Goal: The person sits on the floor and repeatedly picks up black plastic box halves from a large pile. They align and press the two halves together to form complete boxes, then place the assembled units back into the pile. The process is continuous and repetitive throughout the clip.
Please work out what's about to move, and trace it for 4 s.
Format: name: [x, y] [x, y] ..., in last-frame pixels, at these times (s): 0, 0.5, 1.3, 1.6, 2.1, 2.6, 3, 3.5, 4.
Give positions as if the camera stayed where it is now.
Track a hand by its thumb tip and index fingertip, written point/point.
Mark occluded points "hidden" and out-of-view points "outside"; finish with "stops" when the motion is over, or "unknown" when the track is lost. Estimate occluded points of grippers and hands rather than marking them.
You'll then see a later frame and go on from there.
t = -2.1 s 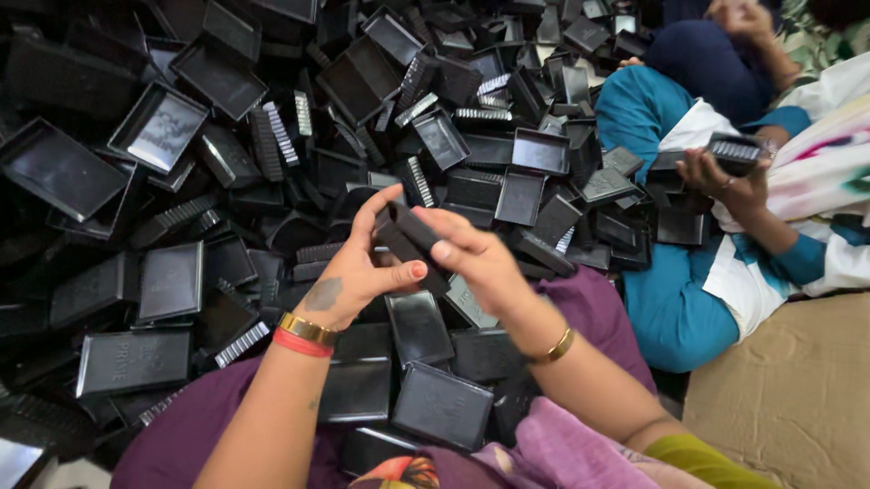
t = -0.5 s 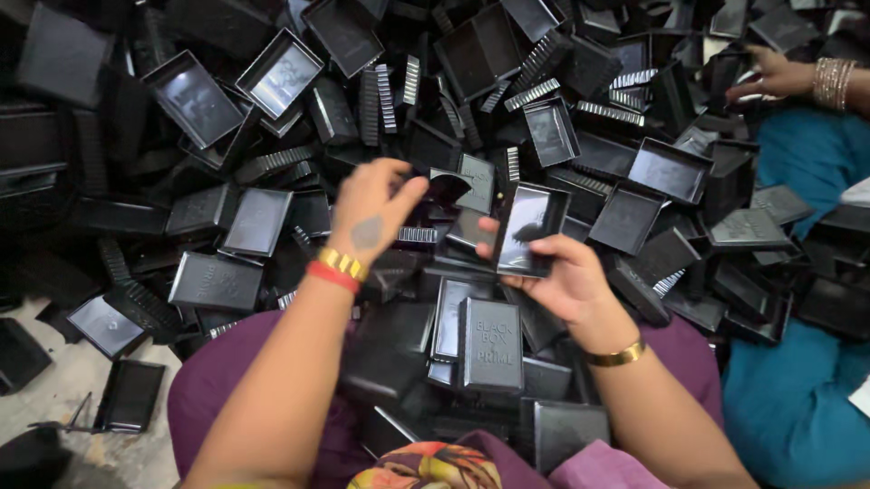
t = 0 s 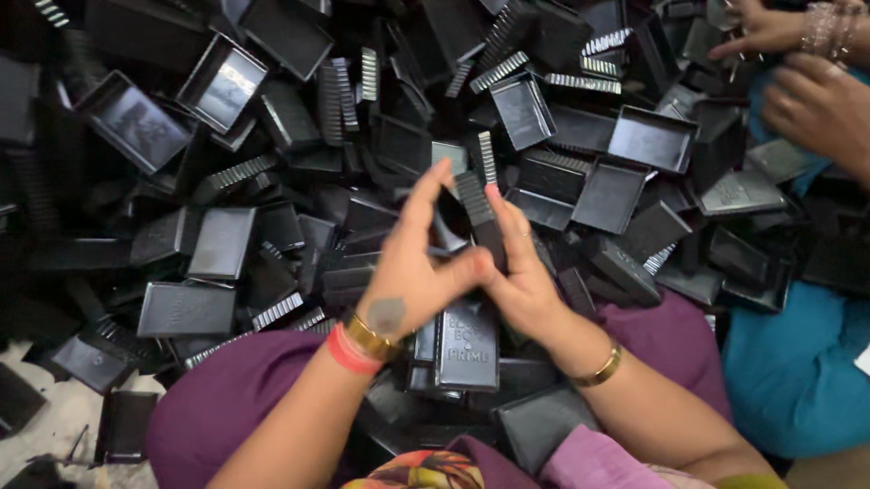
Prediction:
black plastic box half: [481, 217] [462, 235] [451, 217] [470, 222] [536, 344] stops
black plastic box half: [462, 217] [449, 231] [451, 213] [470, 218] [536, 344] stops
ribbed black plastic box half: hidden hidden hidden hidden hidden [533, 209] [526, 194] [496, 199] [472, 230]
black plastic box lid: hidden hidden hidden hidden hidden hidden [430, 169] [467, 217] [456, 230]
left hand: [458, 247]/[430, 166] [458, 242]/[453, 201] [424, 215]/[423, 206] [455, 234]/[445, 221] [370, 187]/[368, 165] [428, 175]/[413, 179] [418, 185]/[391, 154] [475, 248]/[430, 180] [477, 253]/[434, 187]
right hand: [477, 261]/[498, 188] [477, 271]/[476, 206] [494, 245]/[495, 199] [523, 219]/[500, 194] [473, 275]/[459, 282] [526, 213]/[524, 163] [571, 183]/[514, 177] [508, 221]/[500, 173] [472, 277]/[477, 206]

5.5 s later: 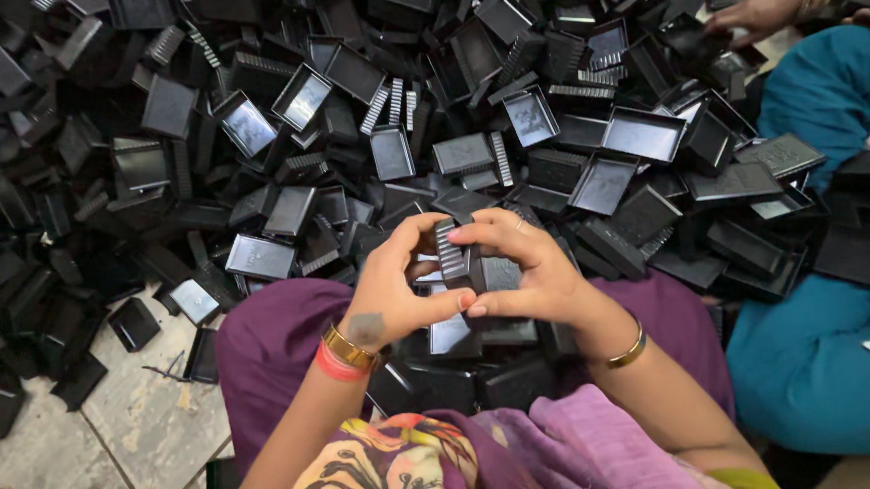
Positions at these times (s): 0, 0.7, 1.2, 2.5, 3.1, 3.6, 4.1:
ribbed black plastic box half: [458, 255] [474, 264] [464, 279] [456, 313] stops
black plastic box lid: [470, 258] [484, 258] [491, 273] [456, 313] stops
closed black plastic box: hidden hidden hidden hidden hidden [408, 214] [388, 177]
left hand: [467, 299]/[448, 222] [476, 334]/[449, 206] [480, 333]/[434, 203] [478, 281]/[489, 249] [460, 169]/[453, 161] [417, 215]/[422, 186] [393, 187]/[375, 164]
right hand: [472, 315]/[461, 226] [492, 307]/[475, 242] [508, 307]/[482, 253] [633, 146]/[582, 177] [536, 184]/[528, 186] [510, 218]/[503, 208] [500, 275]/[531, 246]

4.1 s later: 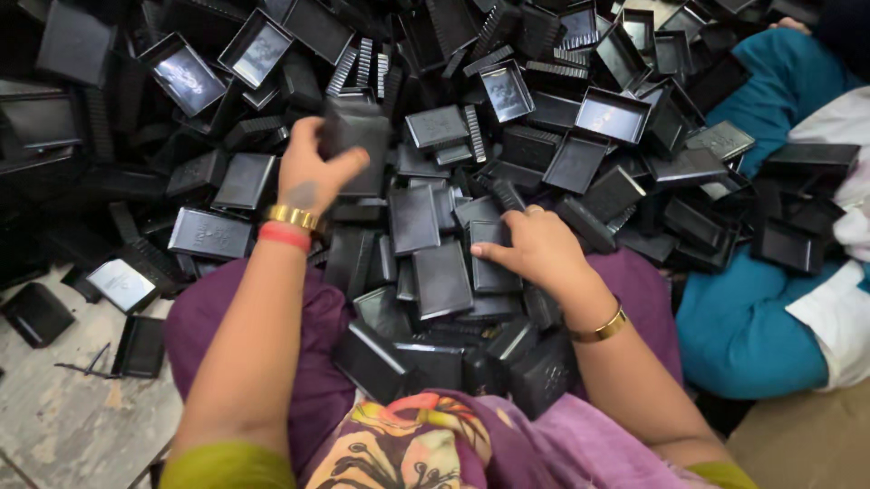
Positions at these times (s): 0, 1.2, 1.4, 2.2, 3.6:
closed black plastic box: [356, 147] [416, 192] hidden hidden hidden
closed black plastic box: hidden [513, 304] [720, 331] hidden hidden
left hand: [363, 158]/[340, 132] [438, 194]/[402, 133] unknown
right hand: [475, 252]/[504, 223] [518, 321]/[539, 275] [728, 341]/[729, 315] [792, 420]/[815, 408] unknown

